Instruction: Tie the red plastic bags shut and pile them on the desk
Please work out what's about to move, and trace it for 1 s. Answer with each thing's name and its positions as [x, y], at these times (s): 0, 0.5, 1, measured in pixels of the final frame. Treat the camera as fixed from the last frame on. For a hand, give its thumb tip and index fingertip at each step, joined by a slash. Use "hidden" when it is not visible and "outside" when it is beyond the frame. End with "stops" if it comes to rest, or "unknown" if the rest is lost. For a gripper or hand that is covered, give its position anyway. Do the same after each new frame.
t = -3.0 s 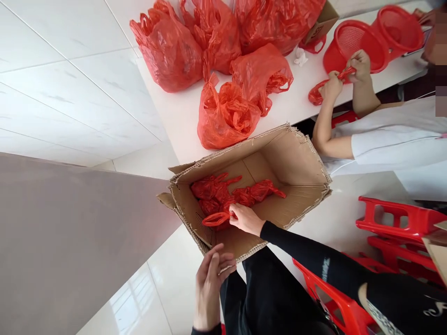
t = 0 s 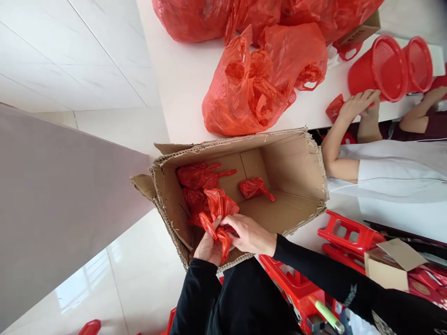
knotted red plastic bag bundle: [217, 228] [213, 219] [212, 223]

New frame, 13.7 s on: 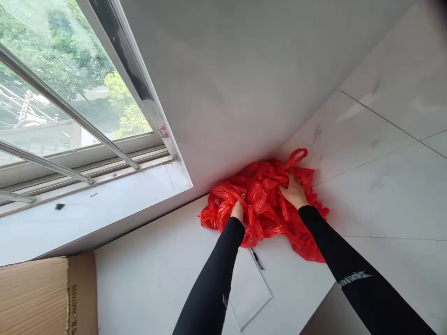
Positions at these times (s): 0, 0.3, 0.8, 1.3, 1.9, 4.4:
knotted red plastic bag bundle: [234, 207] [237, 212] [237, 212] [237, 212] [237, 212] [236, 230]
bunch of red plastic bags: [279, 186] [283, 196] stops
left hand: [245, 195]/[251, 199] [235, 214]/[246, 223] [224, 229]/[220, 220] outside/[208, 318] outside/[207, 326] unknown
right hand: [280, 186]/[285, 175] [289, 194]/[302, 176] [266, 268]/[263, 256] [269, 291]/[264, 271] [271, 292]/[266, 275] [241, 212]/[245, 202]

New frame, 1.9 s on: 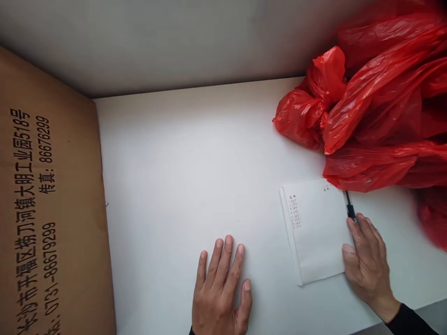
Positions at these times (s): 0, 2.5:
knotted red plastic bag bundle: [356, 121] [324, 104]
right hand: [346, 246]/[354, 223] outside

